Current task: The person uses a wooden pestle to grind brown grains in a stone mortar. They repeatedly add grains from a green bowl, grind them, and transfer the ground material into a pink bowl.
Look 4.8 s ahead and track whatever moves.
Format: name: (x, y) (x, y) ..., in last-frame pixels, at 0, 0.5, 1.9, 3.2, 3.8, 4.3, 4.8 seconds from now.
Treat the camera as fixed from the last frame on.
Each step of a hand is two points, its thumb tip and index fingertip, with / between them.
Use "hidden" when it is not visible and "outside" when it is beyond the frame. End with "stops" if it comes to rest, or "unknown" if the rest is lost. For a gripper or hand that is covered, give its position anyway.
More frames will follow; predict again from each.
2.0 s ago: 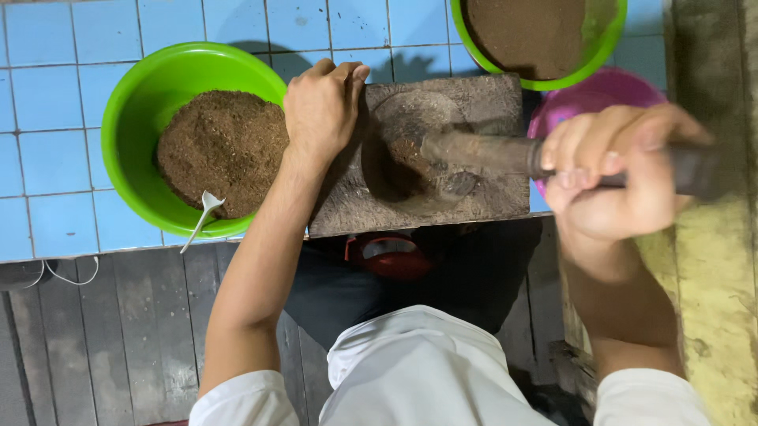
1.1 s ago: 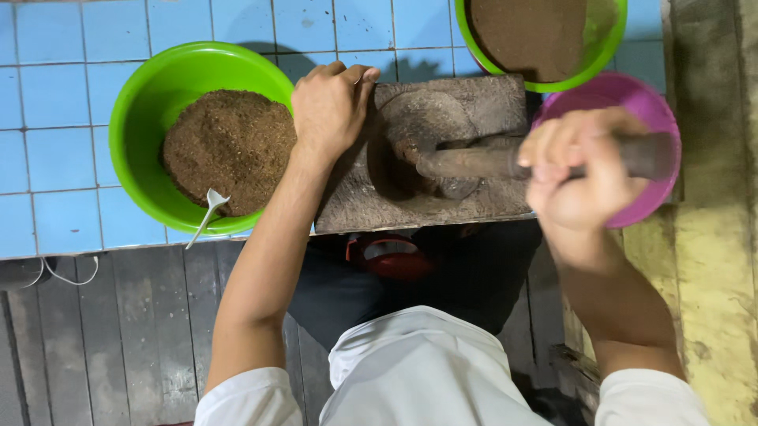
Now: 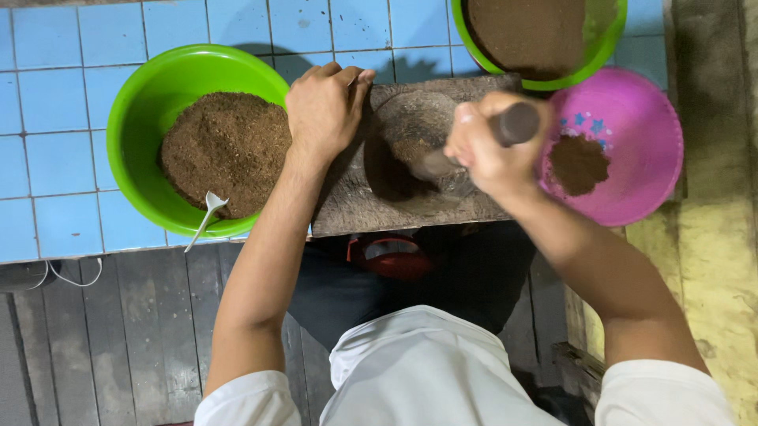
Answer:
dark wooden pestle: (471, 144) (484, 163) (474, 148) (489, 147) (466, 148) (511, 140) (473, 165)
right hand: (478, 106)/(479, 136) (510, 130)/(512, 158) (491, 117)/(491, 140) (512, 124)/(513, 142) (472, 119)/(472, 140) (531, 115)/(531, 124) (479, 140)/(483, 161)

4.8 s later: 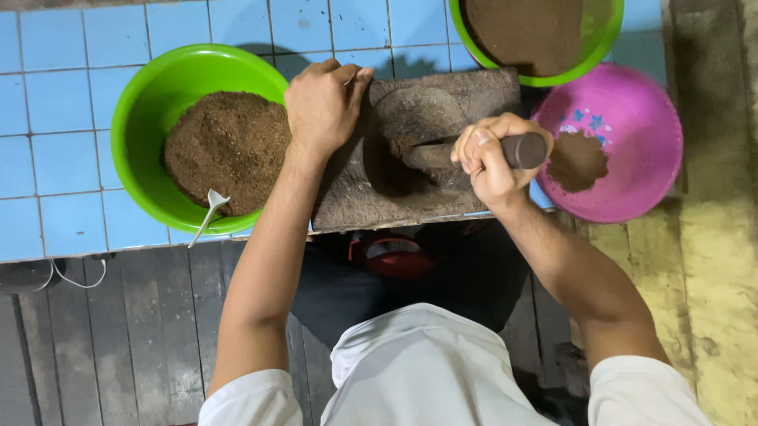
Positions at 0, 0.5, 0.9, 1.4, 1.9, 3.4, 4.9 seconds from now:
dark wooden pestle: (471, 154) (460, 123) (478, 152) (482, 134) (491, 147) (465, 145) (449, 136)
right hand: (477, 129)/(481, 150) (475, 85)/(476, 101) (497, 122)/(498, 144) (506, 108)/(504, 123) (505, 122)/(508, 138) (471, 125)/(480, 143) (436, 113)/(443, 138)

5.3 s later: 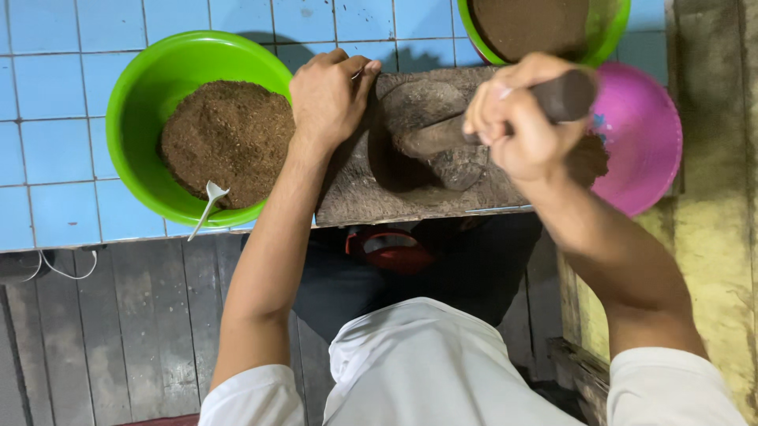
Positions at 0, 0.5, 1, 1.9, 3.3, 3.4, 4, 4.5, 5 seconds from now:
dark wooden pestle: (488, 122) (469, 135) (496, 129) (497, 129) (494, 150) (520, 145) (488, 136) (549, 130) (485, 149)
right hand: (495, 94)/(495, 106) (456, 110)/(461, 136) (500, 100)/(502, 119) (508, 103)/(508, 114) (519, 124)/(522, 142) (550, 119)/(551, 127) (506, 107)/(510, 130) (581, 100)/(582, 107) (496, 127)/(500, 144)

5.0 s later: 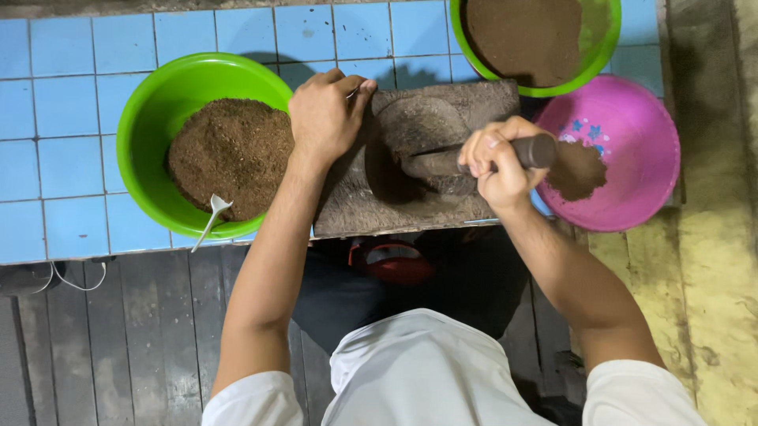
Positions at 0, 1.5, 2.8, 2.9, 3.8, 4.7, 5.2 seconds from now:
dark wooden pestle: (476, 160) (462, 167) (479, 176) (502, 173) (510, 160) (504, 169) (473, 137)
right hand: (486, 138)/(490, 155) (461, 158)/(463, 181) (489, 162)/(492, 171) (516, 155)/(518, 165) (535, 138)/(534, 149) (532, 145)/(535, 159) (476, 108)/(480, 133)

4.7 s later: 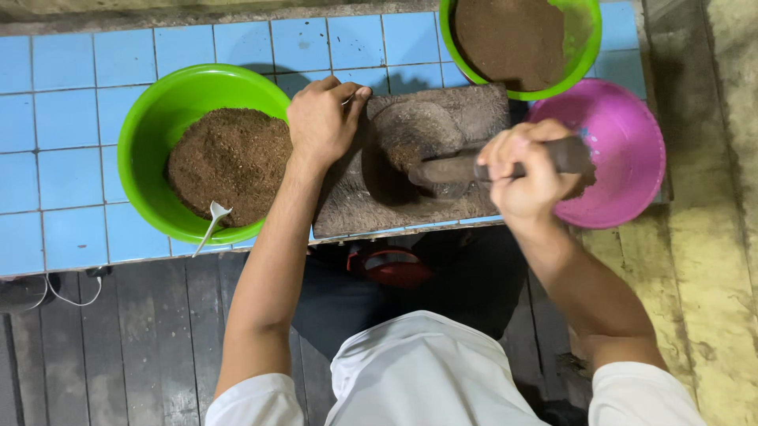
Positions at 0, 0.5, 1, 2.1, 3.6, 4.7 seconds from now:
dark wooden pestle: (495, 164) (465, 136) (497, 164) (516, 147) (473, 163) (478, 159)
right hand: (520, 141)/(523, 154) (467, 109)/(471, 132) (533, 146)/(532, 159) (564, 125)/(557, 141) (496, 141)/(499, 158) (505, 138)/(506, 149)

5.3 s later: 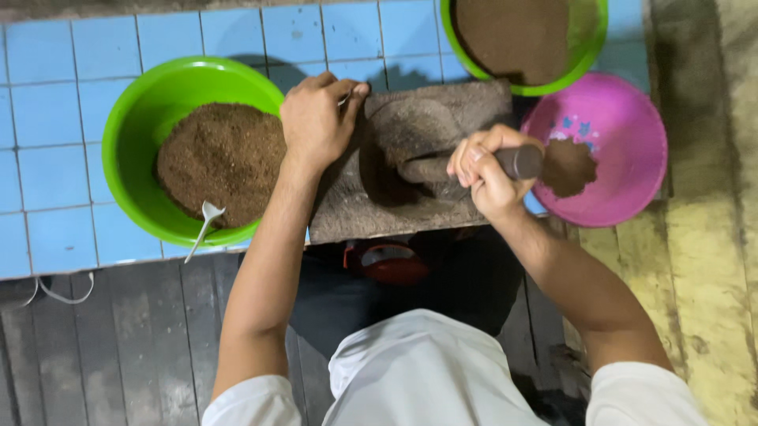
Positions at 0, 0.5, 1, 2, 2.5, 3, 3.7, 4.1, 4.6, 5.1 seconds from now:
dark wooden pestle: (468, 167) (539, 167) (480, 165) (470, 177) (548, 164) (474, 163) (460, 159) (478, 170) (453, 146) (489, 156)
right hand: (471, 148)/(479, 166) (573, 147)/(577, 160) (500, 141)/(508, 158) (479, 163)/(481, 186) (603, 157)/(599, 167) (494, 141)/(496, 161) (465, 144)/(477, 160) (502, 146)/(503, 164) (458, 121)/(463, 140) (511, 128)/(513, 147)

